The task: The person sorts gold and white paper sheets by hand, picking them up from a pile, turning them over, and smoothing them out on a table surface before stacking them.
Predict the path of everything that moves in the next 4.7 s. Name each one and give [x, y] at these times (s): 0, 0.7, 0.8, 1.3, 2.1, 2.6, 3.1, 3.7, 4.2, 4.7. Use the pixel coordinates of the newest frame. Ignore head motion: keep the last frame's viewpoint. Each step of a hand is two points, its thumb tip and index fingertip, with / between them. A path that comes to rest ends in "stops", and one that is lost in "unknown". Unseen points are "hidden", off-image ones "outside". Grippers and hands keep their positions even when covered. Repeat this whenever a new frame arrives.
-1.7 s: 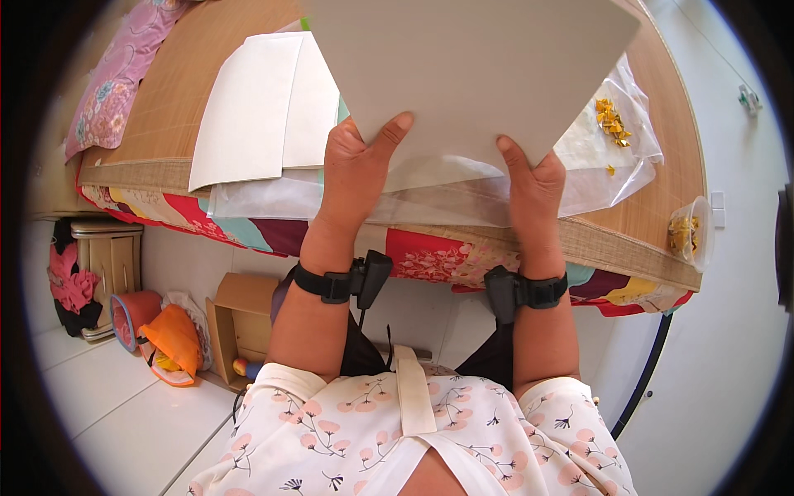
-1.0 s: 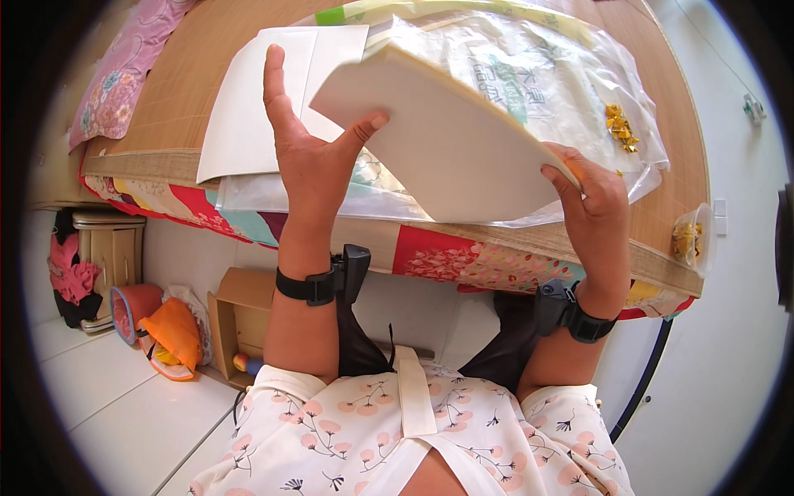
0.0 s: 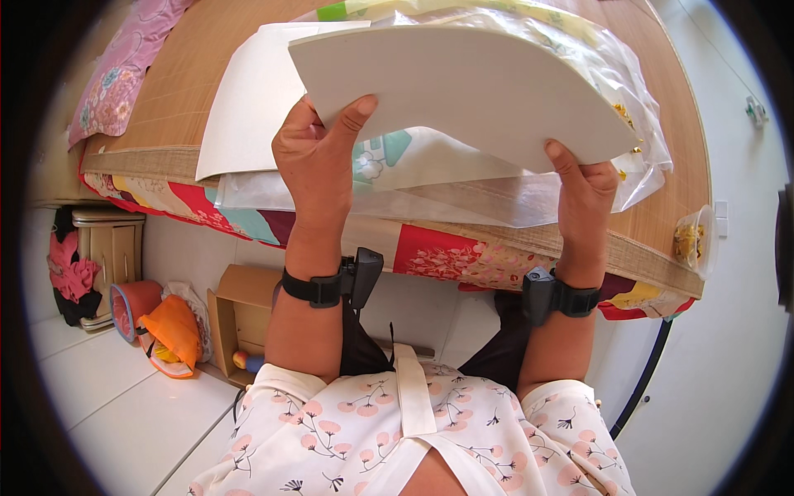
stack of gold foil sheets with white backs: [459, 84] [468, 76] [471, 75] [488, 106] [457, 184] [467, 102] [506, 75] [501, 77] [503, 83] [504, 107]
left hand: [371, 94]/[355, 83] [390, 114]/[380, 98] [391, 111]/[379, 94] [393, 121]/[383, 100] [403, 154]/[387, 130] [377, 101]/[361, 101] [414, 96]/[406, 87] [425, 116]/[426, 102] [425, 120]/[425, 104] [360, 103]/[328, 57]
right hand: [547, 145]/[549, 130] [535, 142]/[533, 140] [538, 141]/[537, 138] [568, 145]/[568, 135] [537, 187]/[541, 162] [530, 162]/[534, 127] [558, 137]/[559, 130] [546, 136]/[544, 129] [554, 137]/[552, 128] [576, 171]/[580, 158]

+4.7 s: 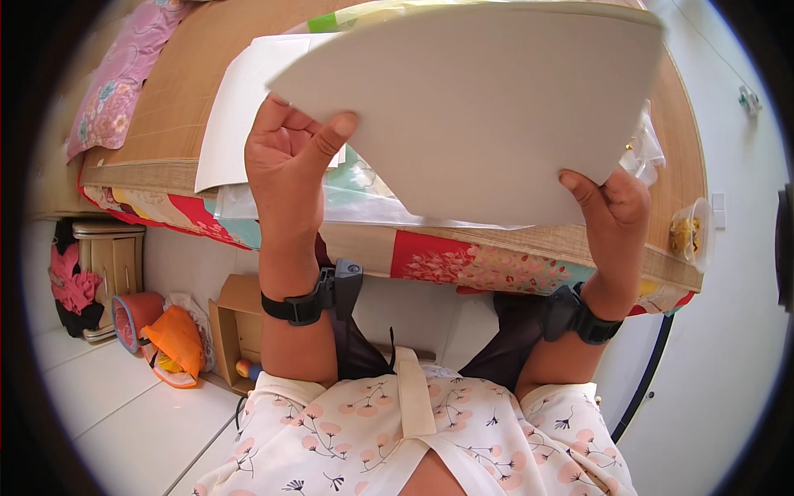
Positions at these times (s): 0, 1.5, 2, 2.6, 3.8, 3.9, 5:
stack of gold foil sheets with white backs: [486, 112] [464, 91] [473, 82] [470, 99] [483, 126] [483, 127] [451, 153]
left hand: [348, 115]/[317, 71] [375, 114]/[362, 104] [393, 122]/[387, 118] [391, 119]/[383, 106] [441, 179]/[476, 136] [445, 179]/[479, 139] [408, 171]/[424, 145]
right hand: [562, 171]/[566, 157] [563, 139]/[569, 130] [540, 139]/[543, 134] [539, 143]/[539, 134] [533, 156]/[532, 143] [531, 158]/[531, 145] [521, 174]/[516, 154]

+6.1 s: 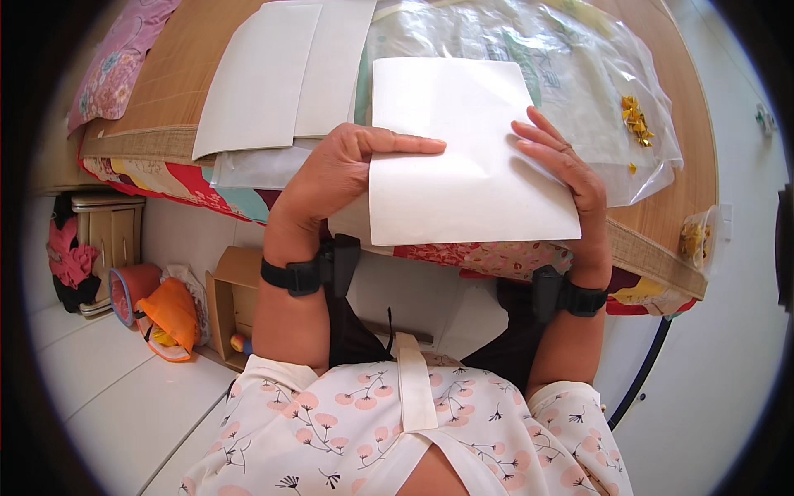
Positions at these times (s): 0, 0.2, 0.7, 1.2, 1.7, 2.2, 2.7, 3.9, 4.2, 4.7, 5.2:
stack of gold foil sheets with white backs: [464, 151] [464, 145] [473, 126] [469, 124] [466, 130] [472, 130] [479, 149] [475, 138] stops
left hand: [418, 169]/[439, 145] [411, 169]/[432, 151] [413, 142]/[399, 173] [407, 139]/[389, 122] [414, 117]/[404, 69] [416, 104]/[412, 73] [436, 117]/[439, 95] [430, 98]/[439, 84] stops
right hand: [522, 180]/[517, 148] [527, 192]/[513, 163] [530, 161]/[530, 162] [528, 148]/[527, 154] [521, 150]/[523, 134] [538, 136]/[542, 111] [548, 148]/[544, 128] [545, 123]/[542, 109] [544, 122]/[538, 109] [545, 124]/[540, 113] [546, 127]/[540, 115]

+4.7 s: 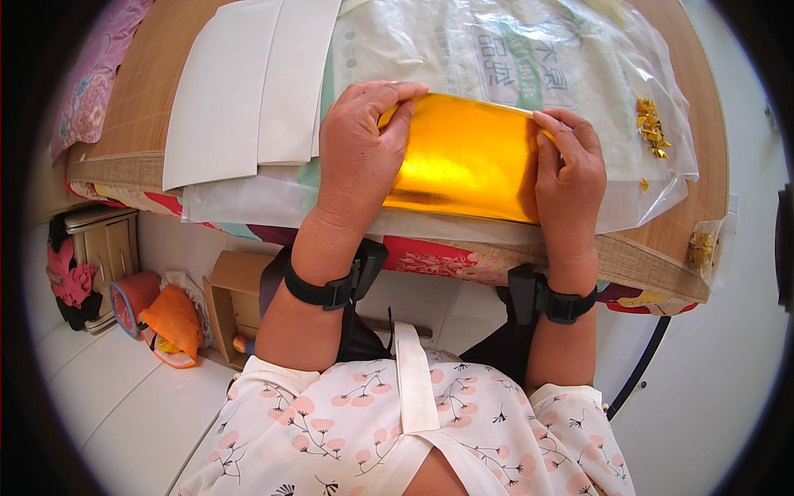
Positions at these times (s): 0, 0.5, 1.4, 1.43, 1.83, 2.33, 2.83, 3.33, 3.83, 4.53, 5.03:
left hand: [408, 104]/[420, 88] [405, 104]/[420, 91] [403, 108]/[415, 92] [402, 107]/[414, 90] [399, 107]/[408, 88] [398, 109]/[405, 92] [400, 112]/[405, 91] [397, 115]/[403, 92] [393, 115]/[398, 91] [486, 221]/[458, 128] [477, 222]/[446, 122]
right hand: [548, 135]/[541, 120] [548, 138]/[542, 123] [546, 139]/[540, 122] [546, 139]/[540, 122] [546, 140]/[540, 123] [544, 140]/[538, 123] [543, 140]/[538, 122] [446, 177]/[471, 117] unknown

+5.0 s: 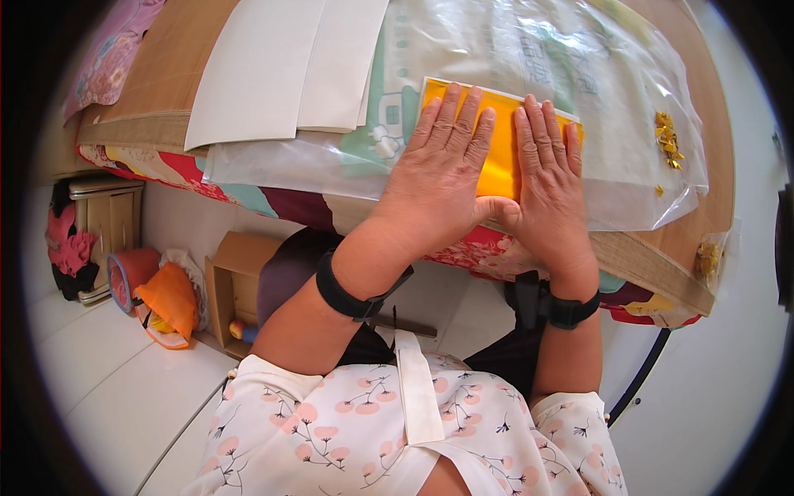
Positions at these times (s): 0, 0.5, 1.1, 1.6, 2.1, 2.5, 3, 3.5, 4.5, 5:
left hand: [515, 206]/[493, 108] [511, 208]/[527, 133] [496, 183]/[502, 114] [470, 204]/[484, 142] [526, 213]/[516, 139] [529, 215]/[515, 134] [527, 192]/[509, 150] [527, 171]/[515, 142] [499, 201]/[521, 147] [493, 196]/[517, 145]
right hand: [487, 185]/[525, 107] [516, 167]/[554, 113] unknown

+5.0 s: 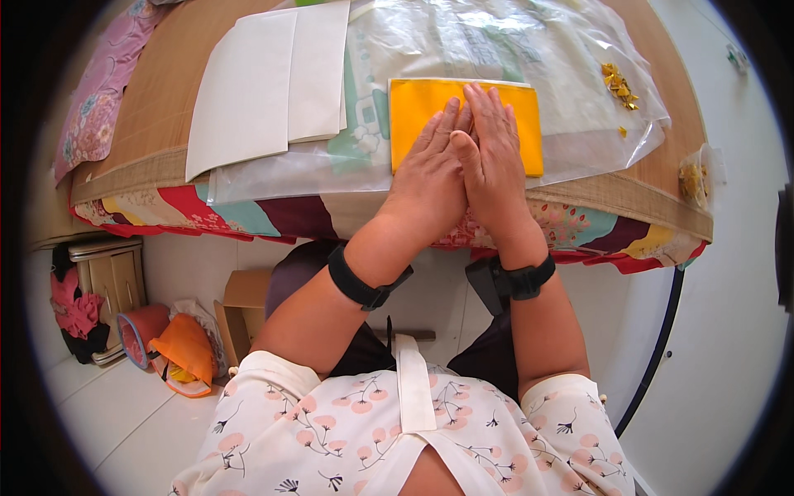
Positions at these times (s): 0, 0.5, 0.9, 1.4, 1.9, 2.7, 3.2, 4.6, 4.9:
stack of gold foil sheets with white backs: [465, 129] [457, 121] [449, 110] [450, 112] [456, 113] [455, 113] [453, 124] [437, 116] [455, 117]
left hand: [473, 166]/[483, 117] [469, 165]/[475, 111] [471, 154]/[471, 100] [473, 153]/[473, 103] [473, 154]/[471, 107] [470, 162]/[467, 109] [462, 169]/[469, 119] [458, 158]/[461, 108] [462, 155]/[462, 112]
right hand: [449, 136]/[471, 89] [433, 123]/[454, 84] [424, 117]/[441, 79] [449, 129]/[460, 87] [493, 193]/[488, 174] [424, 378]/[416, 379] [451, 373]/[442, 379] [382, 394]/[311, 395] [449, 140]/[442, 98]

